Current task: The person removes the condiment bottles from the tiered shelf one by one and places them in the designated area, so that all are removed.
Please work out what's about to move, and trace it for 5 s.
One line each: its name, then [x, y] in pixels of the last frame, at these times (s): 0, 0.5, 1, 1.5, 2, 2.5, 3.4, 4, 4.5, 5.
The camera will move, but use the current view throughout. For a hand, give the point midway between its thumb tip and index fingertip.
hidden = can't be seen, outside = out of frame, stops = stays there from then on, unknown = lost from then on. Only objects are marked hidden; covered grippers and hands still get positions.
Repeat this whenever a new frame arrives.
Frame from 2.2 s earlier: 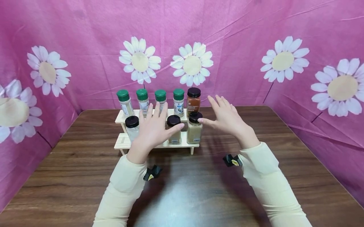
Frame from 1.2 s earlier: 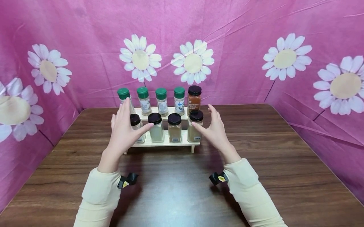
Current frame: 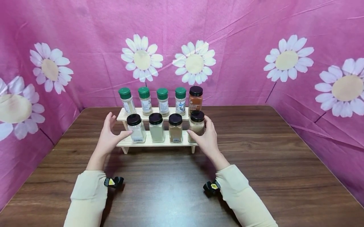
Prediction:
black-lidded jar of beige powder: [196, 127] [196, 127] [196, 127] [196, 126] [196, 127] [198, 127] [212, 121] [210, 117] [208, 110] [206, 109]
left hand: [122, 121] [124, 128] [126, 132] [131, 136] stops
right hand: [199, 123] [199, 124] [199, 123] [199, 124] [199, 124] [200, 124] [215, 119] [213, 114] [211, 108] [209, 106]

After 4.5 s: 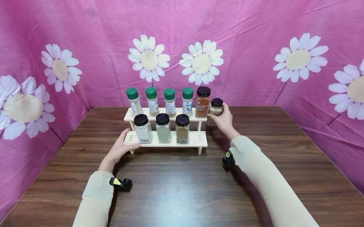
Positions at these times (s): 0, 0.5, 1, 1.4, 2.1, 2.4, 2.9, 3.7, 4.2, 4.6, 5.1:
right hand: [218, 108] [216, 107] [215, 108] [214, 109] [215, 108] [217, 105] [219, 107] [222, 116] [220, 123] [214, 126] [203, 126]

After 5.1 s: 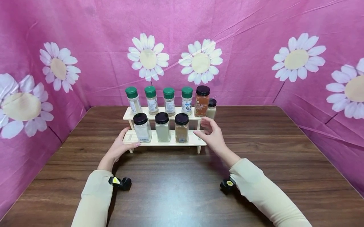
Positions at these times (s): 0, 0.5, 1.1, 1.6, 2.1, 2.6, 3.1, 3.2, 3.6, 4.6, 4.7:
black-lidded jar of brown powder: [181, 128] [181, 128] [181, 128] [182, 128] [182, 128] [188, 128] [204, 128] [207, 128] [217, 128] [232, 124] [232, 122]
right hand: [202, 125] [195, 128] [184, 128] [182, 126] [182, 126] [189, 127] [204, 126] [208, 127] [217, 127] [234, 122] [233, 121]

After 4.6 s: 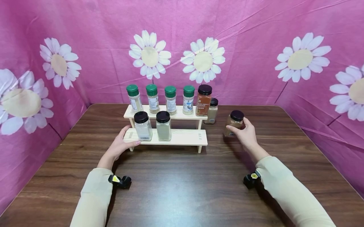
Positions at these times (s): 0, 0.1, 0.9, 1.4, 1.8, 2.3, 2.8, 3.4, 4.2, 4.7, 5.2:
black-lidded jar of brown powder: [234, 124] [234, 122] [232, 116] [231, 115] stops
right hand: [235, 122] [235, 121] [234, 114] [233, 113] [234, 111] [233, 110] [235, 111] [235, 109] [242, 115] [240, 118] [235, 123]

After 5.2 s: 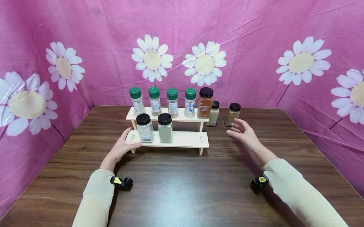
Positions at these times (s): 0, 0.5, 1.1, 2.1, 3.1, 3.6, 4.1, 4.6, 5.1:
black-lidded jar of pale green powder: [166, 128] [166, 128] [166, 128] [166, 128] [165, 129] [165, 128] [165, 128] [170, 130] [180, 134]
right hand: [237, 125] [227, 130] [214, 129] [185, 127] [166, 127] [166, 126] [165, 126] [170, 128] [181, 131]

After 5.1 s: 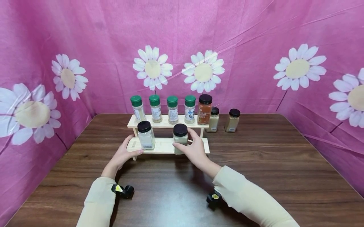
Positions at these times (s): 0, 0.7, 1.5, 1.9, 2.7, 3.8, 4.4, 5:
black-lidded jar of pale green powder: [180, 139] [206, 140] [231, 139] [239, 136] [250, 130] [251, 125] stops
right hand: [181, 136] [207, 138] [234, 136] [244, 134] [254, 128] [256, 122] stops

